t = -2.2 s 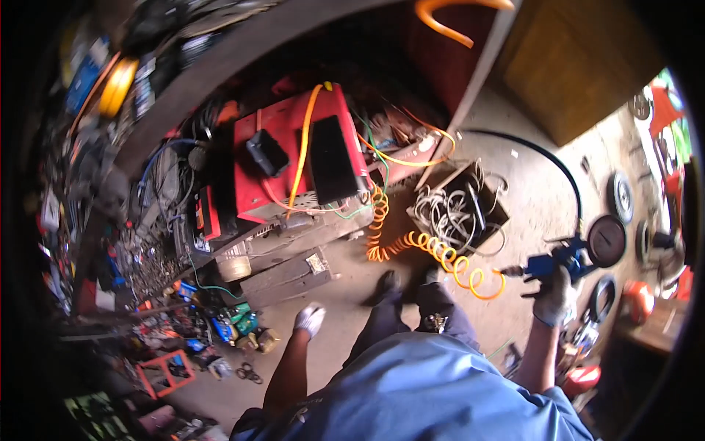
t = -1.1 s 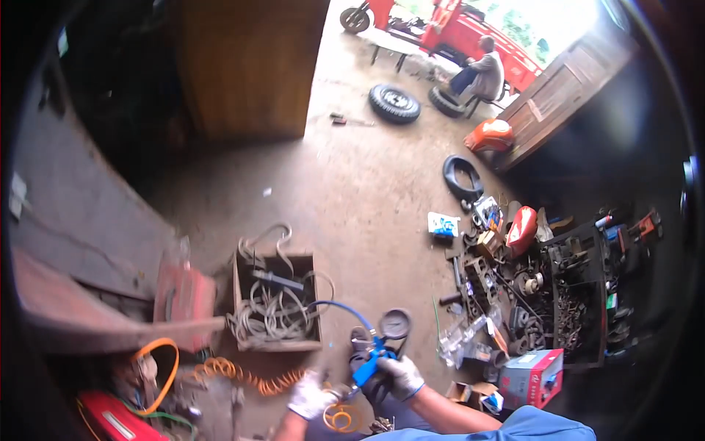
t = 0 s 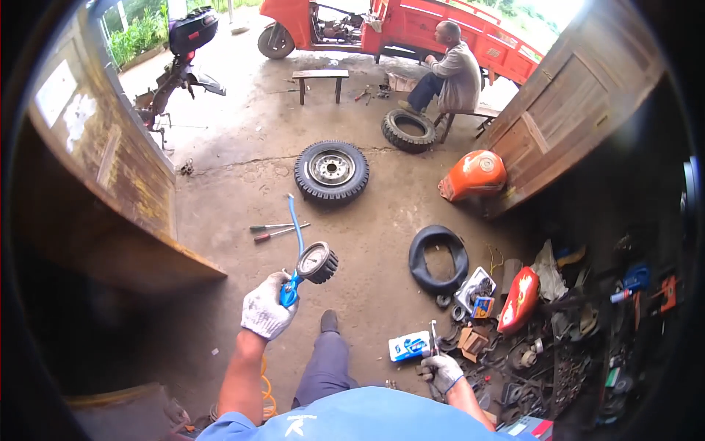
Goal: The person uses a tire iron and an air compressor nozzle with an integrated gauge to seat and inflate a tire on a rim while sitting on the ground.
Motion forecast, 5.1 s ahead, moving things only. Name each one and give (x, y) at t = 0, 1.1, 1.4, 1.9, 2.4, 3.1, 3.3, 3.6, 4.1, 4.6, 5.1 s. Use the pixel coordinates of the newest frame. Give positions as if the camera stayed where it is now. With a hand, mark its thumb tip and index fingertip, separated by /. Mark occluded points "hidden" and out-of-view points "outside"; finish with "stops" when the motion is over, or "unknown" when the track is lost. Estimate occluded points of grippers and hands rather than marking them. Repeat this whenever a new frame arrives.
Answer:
blue tire inflator with gauge and air hose: (298, 277) (327, 167) (335, 181) (334, 184) (334, 185) (334, 186) (334, 185) (334, 184) (334, 185) (324, 182) (324, 182)
needle-nose pliers: (434, 344) (351, 149) (334, 148) (330, 148) (328, 149) (327, 150) (331, 151) (335, 153) (334, 162) stops
left hand: (294, 302)/(286, 284) (327, 181)/(323, 183) (336, 194)/(330, 196) (334, 192)/(326, 195) (334, 192)/(327, 196) (332, 193)/(326, 196) (332, 193)/(327, 196) (333, 192)/(326, 196) (331, 192)/(325, 196) (331, 175)/(328, 179) (330, 164)/(328, 168)
right hand: (428, 364)/(429, 358) (361, 149)/(359, 153) (340, 145)/(333, 140) (331, 145)/(323, 143) (329, 145)/(320, 144) (329, 148)/(324, 148) (332, 146)/(328, 146) (341, 152)/(337, 154) (336, 163)/(334, 166) stops

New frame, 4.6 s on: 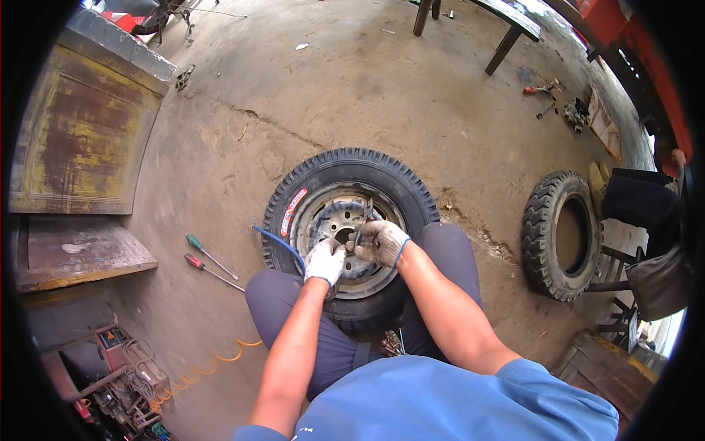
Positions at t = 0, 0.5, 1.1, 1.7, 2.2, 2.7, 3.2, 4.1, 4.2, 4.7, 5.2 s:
needle-nose pliers: (367, 219) (367, 217) (370, 219) (369, 228) (380, 221) (377, 211) (385, 207) (386, 199) (384, 202) stops
left hand: (342, 250)/(336, 248) (370, 213)/(364, 210) (371, 212)/(361, 209) (366, 203)/(355, 202) (364, 202)/(358, 203) (368, 205)/(362, 202) (368, 205)/(363, 202) (371, 202)/(365, 203) (370, 203)/(365, 204) (366, 204)/(361, 203) (368, 202)/(362, 198)
right hand: (362, 227)/(358, 228) (358, 238)/(355, 238) (364, 234)/(359, 237) (363, 241)/(359, 241) (377, 243)/(373, 243) (393, 226)/(396, 229) (405, 220)/(404, 204) (406, 210)/(393, 191) (411, 216)/(393, 192) (408, 215)/(387, 191) (395, 205)/(387, 189)

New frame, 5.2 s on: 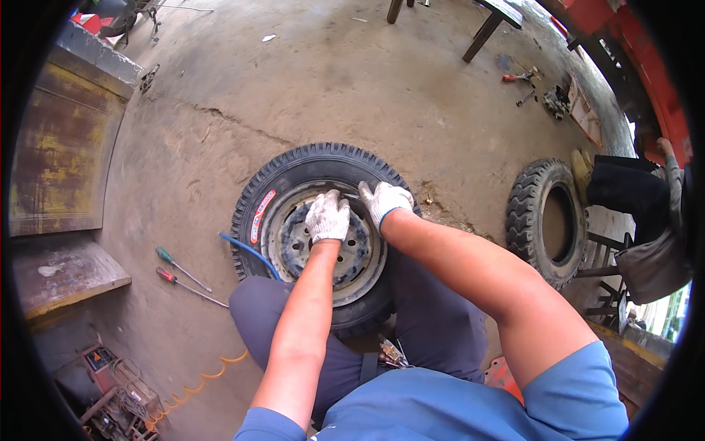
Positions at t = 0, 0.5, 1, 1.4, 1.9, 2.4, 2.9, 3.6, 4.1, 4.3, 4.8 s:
right hand: (375, 202)/(365, 185) (380, 212)/(370, 186) (382, 212)/(373, 189) (378, 214)/(369, 188) (375, 208)/(370, 193) (379, 213)/(373, 191) (381, 219)/(376, 191) (380, 214)/(375, 189) (378, 210)/(373, 190) (380, 214)/(373, 191) (379, 218)/(371, 191)

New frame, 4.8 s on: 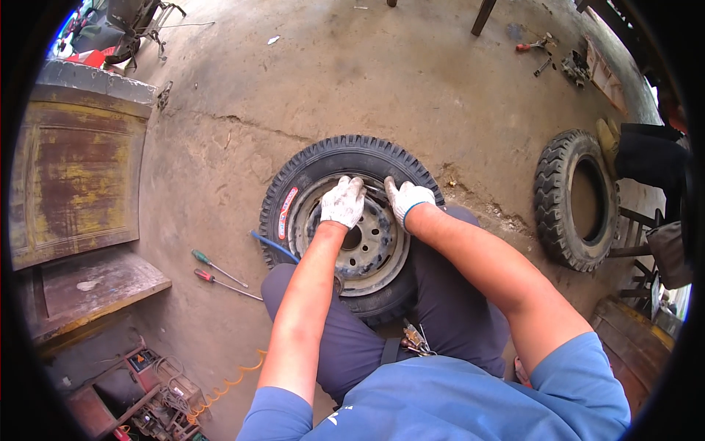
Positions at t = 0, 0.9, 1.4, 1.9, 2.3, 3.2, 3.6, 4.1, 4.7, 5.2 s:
needle-nose pliers: (380, 192) (393, 144) (393, 139) (390, 141) (387, 140) (385, 144) (386, 145) (382, 150) (352, 177) (366, 240)
left hand: (364, 189)/(357, 186) (364, 191)/(355, 187) (363, 190)/(355, 187) (366, 192)/(354, 188) (364, 190)/(355, 189) (365, 192)/(353, 189) (345, 194)/(338, 191) (349, 217)/(347, 209) (332, 205)/(333, 191) (357, 227)/(366, 235)
right hand: (399, 206)/(390, 180) (406, 170)/(396, 164) (397, 166)/(393, 153) (394, 165)/(391, 154) (392, 166)/(389, 155) (390, 168)/(386, 158) (389, 169)/(387, 160) (386, 172)/(383, 161) (362, 201)/(357, 185) (374, 269)/(371, 221)

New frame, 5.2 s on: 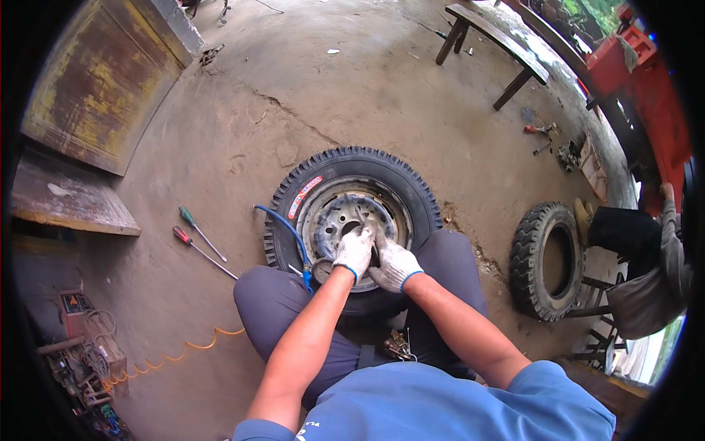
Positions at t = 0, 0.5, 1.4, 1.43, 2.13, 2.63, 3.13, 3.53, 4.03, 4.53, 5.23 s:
needle-nose pliers: (372, 240) (401, 200) (404, 200) (403, 199) (402, 203) (398, 205) (404, 207) (405, 205) (396, 207) stops
left hand: (370, 226)/(372, 237) (363, 230)/(361, 224) (390, 228)/(388, 222) (393, 223)/(392, 216) (403, 212)/(395, 198) (405, 212)/(399, 201) (398, 210)/(401, 204) (396, 211)/(399, 208) (289, 209)/(284, 210) (254, 223)/(246, 230) (343, 171)/(319, 148)
right hand: (372, 268)/(381, 225) (421, 228)/(409, 218) (421, 202)/(416, 180) (419, 202)/(415, 180) (419, 220)/(414, 194) (418, 223)/(410, 200) (420, 220)/(411, 197) (422, 220)/(410, 202) (418, 228)/(405, 206) (420, 220)/(407, 201) (417, 218)/(408, 203)

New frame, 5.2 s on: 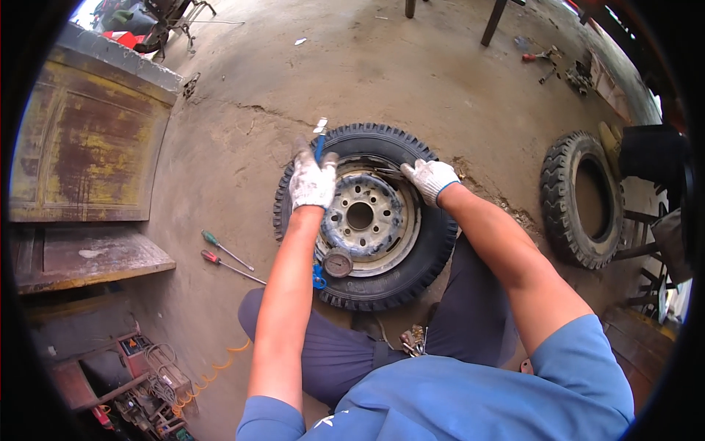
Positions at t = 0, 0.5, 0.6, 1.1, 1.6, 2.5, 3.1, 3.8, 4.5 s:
blue tire inflator with gauge and air hose: (327, 266) (339, 257) (339, 257) (340, 256) (334, 259) (338, 259) (335, 260) (336, 257) (320, 264)
left hand: (328, 156)/(299, 140) (360, 167)/(360, 146) (360, 168)/(362, 149) (366, 177)/(367, 158) (358, 180)/(362, 166) (368, 171)/(357, 177) (368, 169)/(357, 172) (356, 171)/(340, 148) (311, 281)/(299, 256)
right hand: (424, 182)/(412, 169) (415, 179)/(407, 168) (414, 179)/(405, 164) (406, 185)/(399, 163) (403, 178)/(404, 175) (406, 182)/(404, 178) (407, 182)/(407, 178) (411, 183)/(409, 178) (423, 192)/(415, 175)

